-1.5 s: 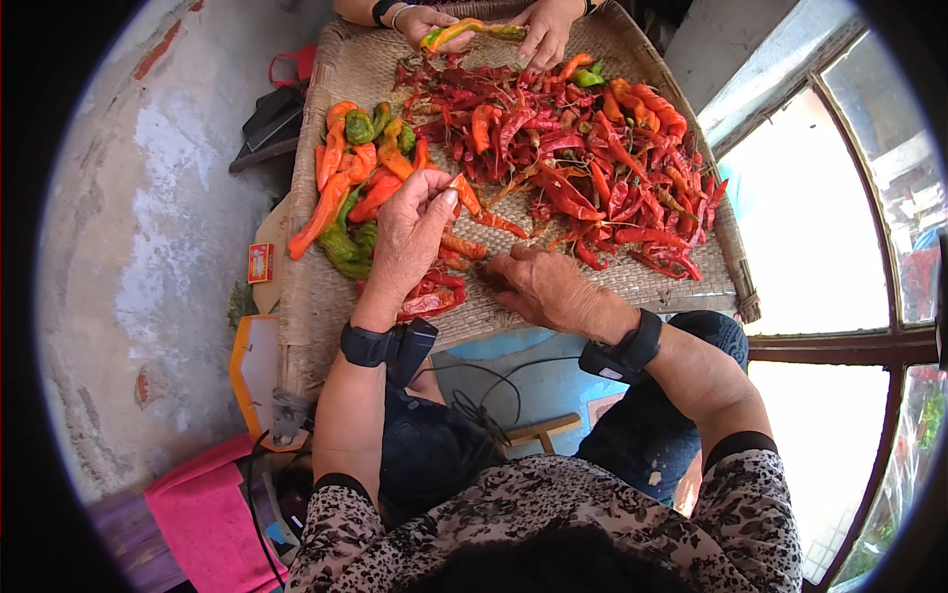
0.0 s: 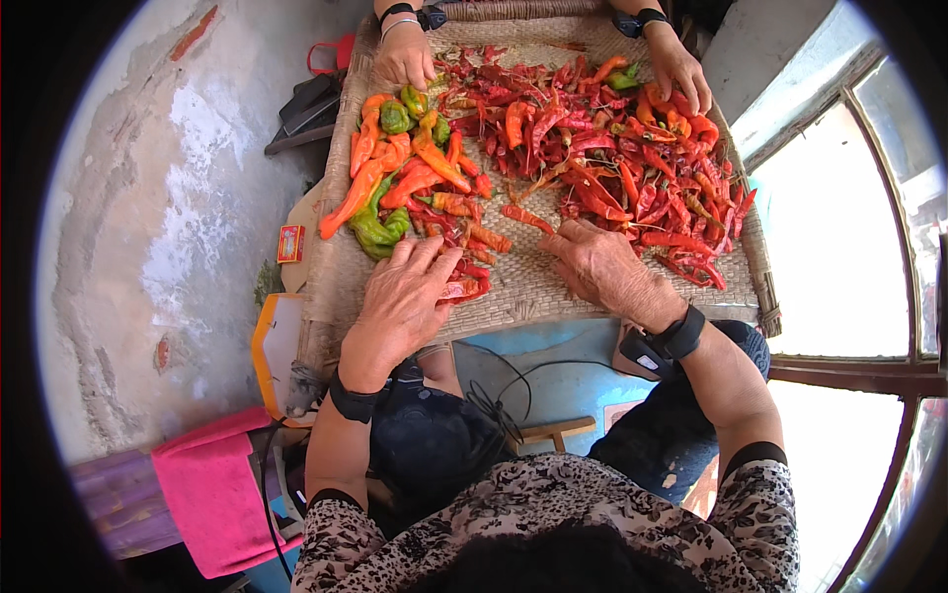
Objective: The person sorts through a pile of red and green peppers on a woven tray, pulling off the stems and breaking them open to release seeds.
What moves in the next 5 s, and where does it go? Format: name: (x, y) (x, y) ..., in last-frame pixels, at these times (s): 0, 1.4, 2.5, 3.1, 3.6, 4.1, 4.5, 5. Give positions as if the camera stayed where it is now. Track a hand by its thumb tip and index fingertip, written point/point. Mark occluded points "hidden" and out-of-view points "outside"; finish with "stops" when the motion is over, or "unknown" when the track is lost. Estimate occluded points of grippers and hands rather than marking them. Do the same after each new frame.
curved green pepper: (379, 248) (486, 227) (448, 268) stops
long red chili: (462, 291) (519, 268) (504, 285) stops
slender red chili: hidden hidden hidden hidden (527, 228) (581, 224) hidden hidden
left hand: (442, 301)/(455, 244) (490, 235)/(483, 200) (465, 241)/(463, 233) (492, 251)/(491, 239) (494, 214)/(496, 206) (492, 209)/(498, 198) (498, 232)/(505, 225) (493, 239)/(496, 234)
right hand: (561, 260)/(545, 232) (542, 258)/(536, 244) (625, 170)/(625, 148) (557, 243)/(545, 223) (643, 156)/(646, 125) (607, 228)/(604, 215) (559, 219)/(549, 182) (597, 173)/(590, 157)

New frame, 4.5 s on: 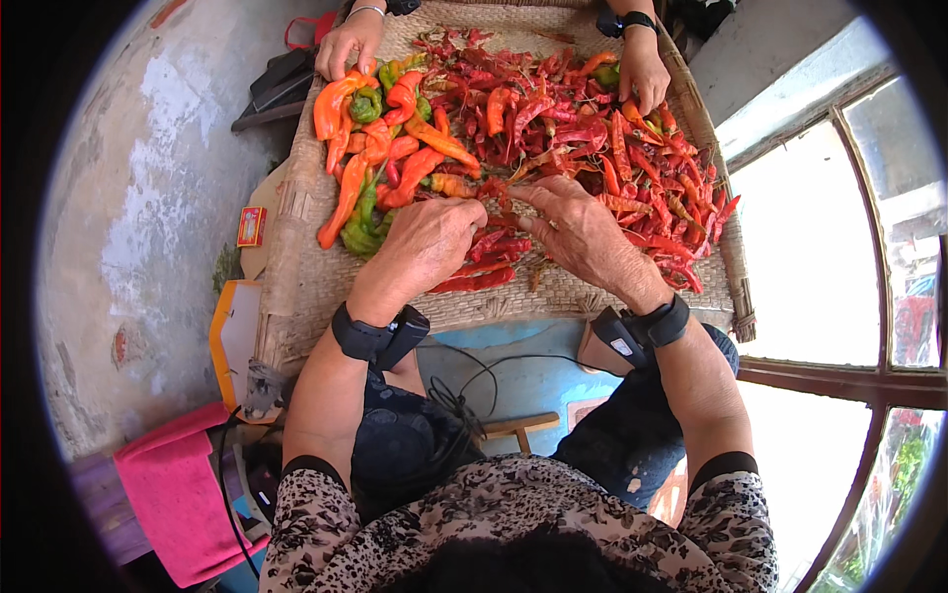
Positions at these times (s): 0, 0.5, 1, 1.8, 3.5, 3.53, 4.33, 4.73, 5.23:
thin dark red chili: hidden hidden hidden hidden (517, 176) (529, 160) hidden hidden hidden
short red chili: hidden hidden hidden hidden (459, 210) (459, 210) (483, 200) (495, 195) hidden
left hand: (468, 223)/(475, 216) (462, 231)/(465, 225) (500, 269)/(507, 259) (436, 224)/(455, 205) (440, 152)/(439, 144) (437, 150)/(436, 142) (457, 204)/(469, 188) (481, 200)/(479, 190) (420, 225)/(421, 227)
right hand: (534, 212)/(526, 173) (578, 167)/(571, 150) (517, 212)/(502, 193) (506, 230)/(490, 202) (528, 199)/(527, 186) (541, 185)/(541, 170) (594, 135)/(607, 103) (497, 223)/(496, 203) (564, 172)/(566, 136)

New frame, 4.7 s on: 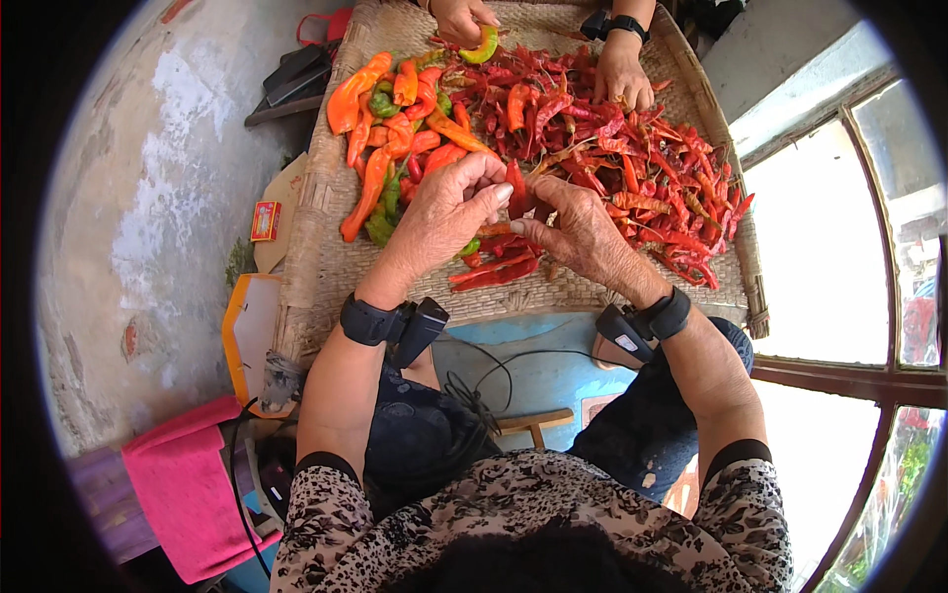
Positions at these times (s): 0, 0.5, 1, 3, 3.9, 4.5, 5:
thin orange chili: (496, 230) (496, 230) (498, 212) (591, 119) stops
smooth bright red chili: hidden hidden (466, 222) (554, 176) (636, 123) stops
left hand: (503, 193)/(501, 183) (438, 219)/(439, 221) (439, 198)/(436, 192) (508, 203)/(500, 188) (488, 227)/(492, 217) (496, 215)/(496, 213) (515, 235)/(514, 229)
right hand: (519, 216)/(518, 196) (584, 167)/(586, 132) (547, 238)/(543, 222) (555, 186)/(558, 166) (532, 240)/(537, 229) (535, 253)/(538, 230) (580, 228)/(566, 215)

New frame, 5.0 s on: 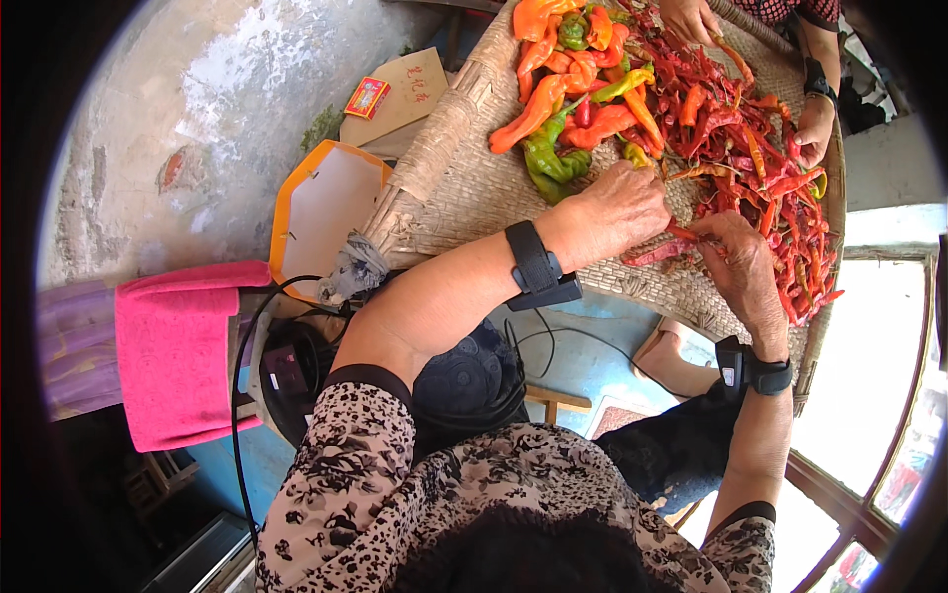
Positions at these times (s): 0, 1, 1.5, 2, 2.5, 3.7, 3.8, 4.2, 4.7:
long red chili: (655, 254) hidden hidden hidden (772, 194) hidden hidden hidden hidden
left hand: (646, 220)/(646, 214) (643, 212)/(636, 210) (637, 213)/(629, 212) (627, 234)/(628, 225) (634, 217)/(642, 210) (654, 229)/(662, 227) (663, 233)/(670, 229) (669, 200)/(671, 184) (653, 233)/(658, 222)
right hand: (707, 243)/(702, 226) (712, 235)/(714, 228) (720, 240)/(713, 233) (699, 244)/(701, 238) (774, 208)/(777, 194) (769, 211)/(781, 180) (734, 227)/(744, 187) (704, 236)/(713, 221) (828, 265)/(842, 264)

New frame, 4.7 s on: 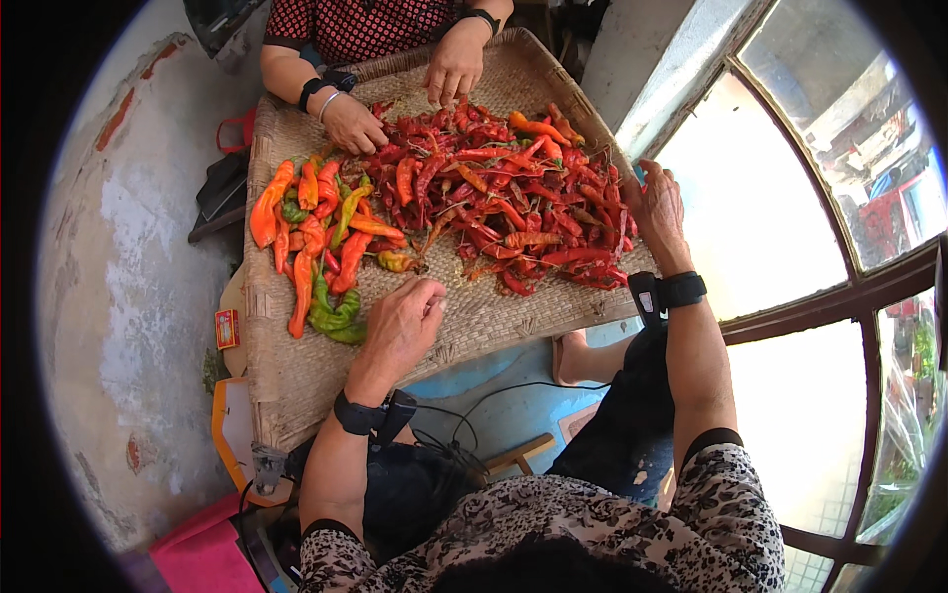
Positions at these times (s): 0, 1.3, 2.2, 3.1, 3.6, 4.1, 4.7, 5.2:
heap of dried red chilies: (511, 193) (452, 211) (467, 190) (440, 187) (453, 195) (453, 190) (442, 194) (448, 204)
plump orange-red pepper: hidden hidden (493, 271) (458, 258) (435, 250) (457, 271) (476, 281) (491, 290)
left hand: (440, 302)/(438, 290) (453, 276)/(459, 271) (475, 307)/(476, 299) (495, 308)/(506, 291) (440, 260)/(429, 239) (461, 284)/(450, 248) (468, 286)/(476, 248) (526, 344)/(549, 329)
right hand: (623, 175)/(638, 159) (496, 231)/(499, 180) (531, 215)/(523, 167) (496, 224)/(481, 181) (534, 191)/(527, 160) (481, 251)/(476, 210) (511, 207)/(508, 179) (501, 235)/(491, 220)

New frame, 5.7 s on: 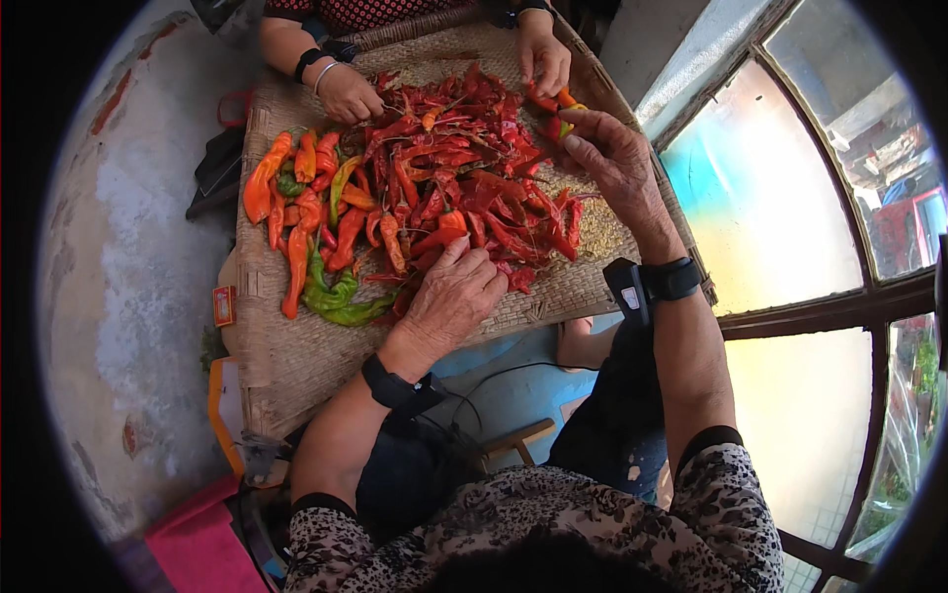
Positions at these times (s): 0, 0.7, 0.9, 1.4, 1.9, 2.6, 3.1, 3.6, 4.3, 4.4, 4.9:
left hand: (489, 288)/(500, 278) (479, 291)/(485, 288) (478, 291)/(484, 286) (477, 293)/(485, 285) (477, 291)/(485, 280) (472, 295)/(485, 283) (477, 295)/(489, 284) (496, 299)/(513, 283) (477, 289)/(489, 263) stops
right hand: (567, 133)/(560, 114) (554, 184)/(562, 177) (601, 146)/(606, 141) (561, 198)/(556, 190) (519, 201)/(522, 187) (563, 119)/(566, 138) (544, 158)/(546, 144) (485, 149)/(493, 126) (556, 123)/(546, 105) (572, 123)/(560, 105) (522, 183)/(506, 138)

